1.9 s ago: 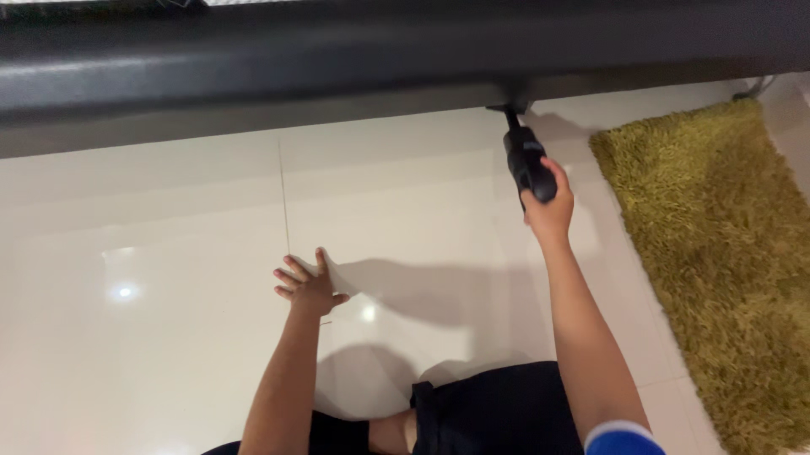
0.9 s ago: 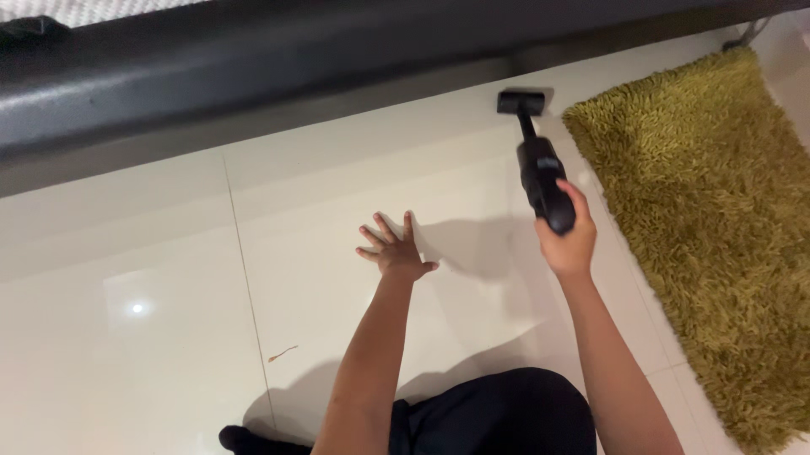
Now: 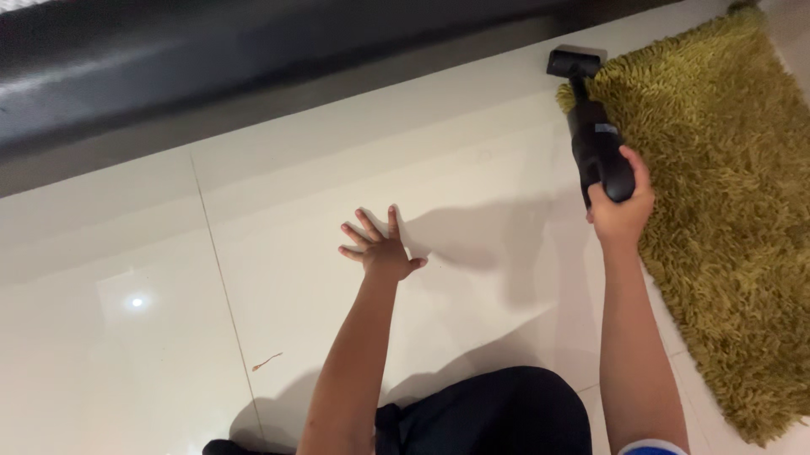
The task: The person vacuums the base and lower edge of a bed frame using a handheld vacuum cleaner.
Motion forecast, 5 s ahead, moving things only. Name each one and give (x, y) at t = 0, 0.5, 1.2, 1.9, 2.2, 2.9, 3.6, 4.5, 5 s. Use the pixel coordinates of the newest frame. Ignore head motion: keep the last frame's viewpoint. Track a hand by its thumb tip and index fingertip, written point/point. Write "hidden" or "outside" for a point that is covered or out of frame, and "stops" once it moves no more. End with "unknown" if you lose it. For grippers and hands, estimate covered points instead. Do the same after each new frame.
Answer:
black handheld vacuum cleaner: (594, 131) (605, 99) (642, 98) (558, 152) (552, 188) (568, 257) (556, 154) (500, 109) (517, 173)
left hand: (427, 265)/(391, 207) (426, 267)/(390, 210) (428, 271)/(391, 212) (423, 273)/(389, 215) (417, 269)/(385, 223) (419, 302)/(389, 260) (426, 308)/(404, 258) (436, 286)/(405, 234) (436, 262)/(403, 212)
right hand: (597, 188)/(619, 151) (590, 141)/(619, 112) (626, 141)/(659, 108) (553, 212)/(577, 180) (554, 257)/(576, 219) (578, 313)/(596, 270) (573, 173)/(586, 131) (502, 156)/(518, 115) (523, 226)/(539, 184)

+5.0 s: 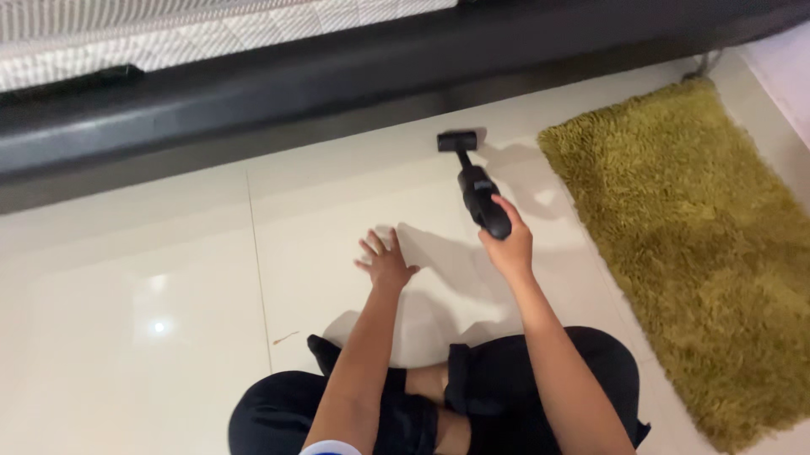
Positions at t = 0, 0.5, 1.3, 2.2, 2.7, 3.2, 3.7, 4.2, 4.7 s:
black handheld vacuum cleaner: (477, 188) (459, 144) (420, 179) (387, 188) (386, 211) (392, 210) (350, 173) (346, 239) (323, 199)
left hand: (420, 272)/(393, 229) (418, 269)/(395, 221) (417, 265)/(396, 220) (373, 265)/(347, 232) (376, 286)/(348, 241) stops
right hand: (483, 231)/(494, 197) (460, 185)/(471, 151) (429, 226)/(435, 190) (404, 231)/(405, 196) (404, 259)/(405, 221) (409, 263)/(411, 224) (364, 214)/(364, 177) (372, 291)/(366, 248) (345, 244)/(340, 207)

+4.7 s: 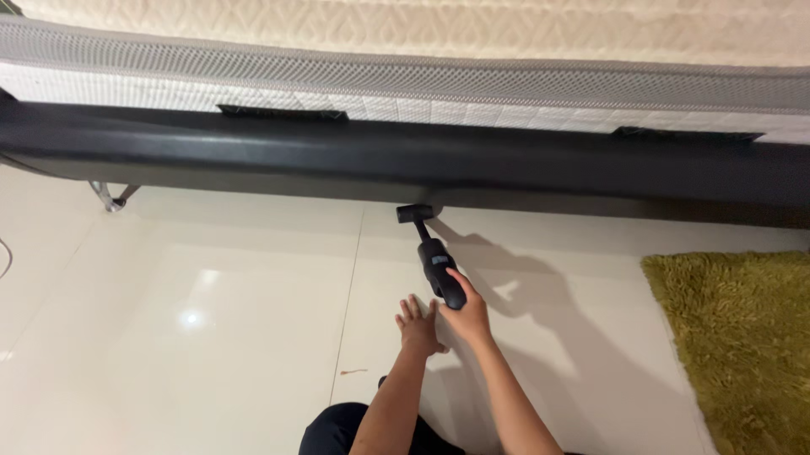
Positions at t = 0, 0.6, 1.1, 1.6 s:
black handheld vacuum cleaner: (435, 259) (420, 261) (409, 289) (382, 254)
left hand: (445, 356)/(432, 299) (418, 331)/(405, 301) (385, 340)/(345, 293) (375, 297)/(375, 312)
right hand: (442, 307)/(448, 271) (431, 304)/(435, 269) (426, 346)/(428, 304) (392, 285)/(398, 263)

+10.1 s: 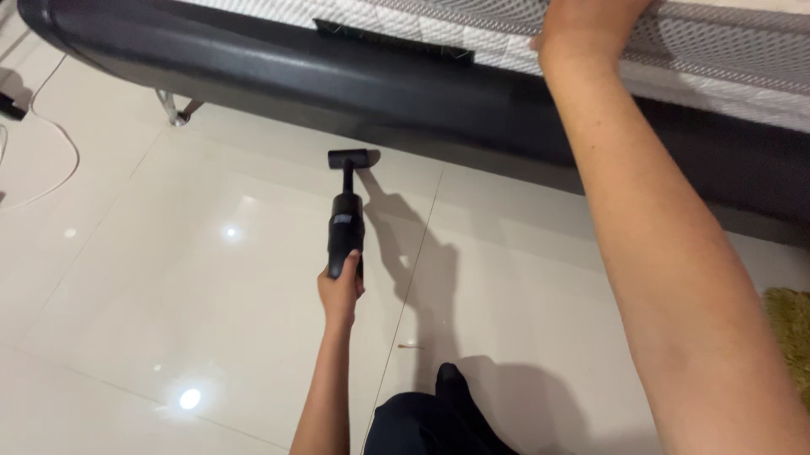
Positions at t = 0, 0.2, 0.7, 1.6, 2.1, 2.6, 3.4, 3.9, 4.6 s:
black handheld vacuum cleaner: (346, 219) (348, 196) (370, 227) (406, 236) (440, 221) (469, 210) (504, 218) (538, 289) (575, 293)
left hand: (355, 249)/(357, 266) (356, 221)/(357, 241) (375, 260)/(374, 278) (411, 264)/(407, 282) (442, 222)/(452, 255) (449, 242)/(459, 248) (486, 254)/(480, 249) (498, 263)/(490, 255) (513, 278)/(497, 250)
right hand: (533, 49)/(585, 14) (536, 49)/(588, 13) (532, 49)/(587, 4) (521, 75)/outside (464, 222)/(478, 210) (454, 245)/(480, 222) (500, 257)/(522, 228) (533, 338)/(560, 312) (563, 342)/(592, 316)

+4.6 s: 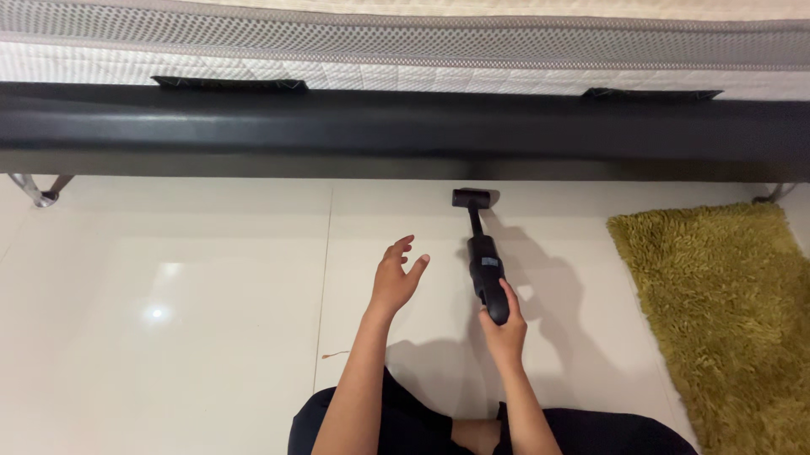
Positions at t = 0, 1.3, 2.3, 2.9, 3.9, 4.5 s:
black handheld vacuum cleaner: (485, 260) (544, 219) (580, 264) (605, 232) (609, 250) (571, 272)
left hand: (426, 257)/(410, 236) (433, 283)/(411, 253) (462, 357)/(447, 299) stops
right hand: (484, 305)/(502, 277) (541, 250)/(560, 227) (570, 301)/(596, 279) (602, 258)/(620, 239) (607, 281)/(625, 254) (564, 319)/(585, 283)

